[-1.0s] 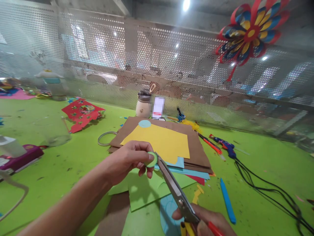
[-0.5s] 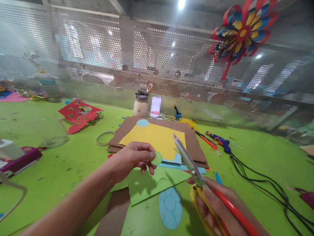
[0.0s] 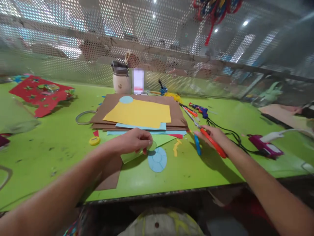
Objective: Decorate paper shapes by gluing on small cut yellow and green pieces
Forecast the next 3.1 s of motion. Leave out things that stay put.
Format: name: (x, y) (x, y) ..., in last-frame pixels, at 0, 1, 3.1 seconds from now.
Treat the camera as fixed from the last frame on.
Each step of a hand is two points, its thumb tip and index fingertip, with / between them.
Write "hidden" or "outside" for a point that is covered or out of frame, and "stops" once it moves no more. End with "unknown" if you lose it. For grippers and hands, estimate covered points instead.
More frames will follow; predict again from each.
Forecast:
scissors with red and yellow handles: (203, 132) (166, 109) (166, 113)
blue hot glue gun: (200, 109) (200, 109) (220, 103)
left hand: (154, 146)/(148, 151) (151, 143)/(143, 146) (154, 146)/(146, 150)
right hand: (192, 132)/(196, 130) (167, 110)/(167, 106) (218, 100)/(219, 99)

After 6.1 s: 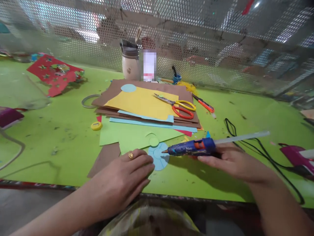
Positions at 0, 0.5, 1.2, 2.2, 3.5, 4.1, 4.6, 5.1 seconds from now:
blue hot glue gun: (193, 148) (187, 148) (187, 148) (186, 146) (188, 145) (185, 146) (189, 147) (192, 153)
left hand: (150, 178)/(159, 172) (151, 179)/(157, 169) (151, 179)/(157, 170) (153, 185)/(157, 169) (153, 184)/(157, 170) (153, 183)/(157, 170) (153, 181)/(157, 170) (152, 180)/(157, 170)
right hand: (199, 158)/(191, 155) (192, 158)/(191, 161) (192, 157)/(190, 161) (190, 156)/(189, 158) (192, 155)/(189, 159) (190, 155)/(190, 161) (194, 156)/(196, 163) (197, 162)/(198, 169)

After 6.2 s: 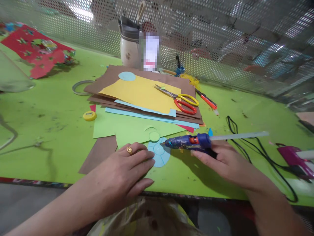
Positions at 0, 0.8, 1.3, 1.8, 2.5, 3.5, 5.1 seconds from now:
blue hot glue gun: (190, 142) (184, 146) (192, 144) (188, 150) (193, 142) (193, 142) (195, 147)
right hand: (194, 151)/(194, 159) (189, 156)/(191, 165) (197, 153)/(197, 160) (192, 160)/(192, 167) (196, 152)/(192, 155) (195, 151)/(194, 157) (198, 157)/(197, 161)

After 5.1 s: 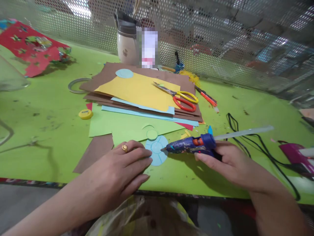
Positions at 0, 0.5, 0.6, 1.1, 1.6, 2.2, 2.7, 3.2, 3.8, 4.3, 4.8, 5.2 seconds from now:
small green paper circle: (152, 134) (152, 134) (152, 134) (152, 134) (152, 134) (152, 134) (152, 134) (152, 134) (152, 134) (148, 134) (155, 146) (157, 151)
blue hot glue gun: (193, 145) (187, 140) (185, 140) (190, 148) (194, 143) (232, 107) (212, 106) (215, 114) stops
left hand: (149, 173)/(158, 166) (149, 173)/(155, 166) (148, 174)/(154, 167) (148, 173)/(155, 165) (147, 174)/(155, 166) (145, 174)/(154, 165) (142, 171)/(151, 162) (139, 144)/(142, 147) (142, 138)/(141, 139) (146, 135)/(145, 136) (158, 141)/(153, 137) (160, 143)/(155, 139)
right hand: (197, 155)/(195, 159) (189, 148)/(185, 151) (187, 149)/(181, 149) (194, 157)/(191, 158) (199, 154)/(196, 156) (225, 118)/(225, 114) (211, 110)/(213, 104) (185, 127)/(182, 130) (155, 140)/(155, 136) (157, 132)/(155, 133) (166, 148)/(161, 149) (172, 145)/(166, 142)

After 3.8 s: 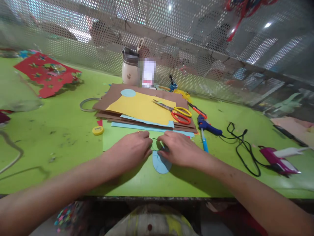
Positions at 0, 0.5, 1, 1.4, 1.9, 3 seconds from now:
small green paper circle: (155, 146) (156, 145) (166, 153) (167, 158) (168, 156) (163, 156)
left hand: (150, 149)/(148, 151) (154, 146)/(152, 147) (167, 150)/(162, 147) (168, 152)/(163, 149) (165, 147)/(162, 146) (156, 159)/(158, 164)
right hand: (161, 151)/(161, 147) (162, 143)/(161, 145) (173, 156)/(168, 157) (177, 153)/(172, 151) (172, 159)/(174, 163) (167, 157)/(171, 163)

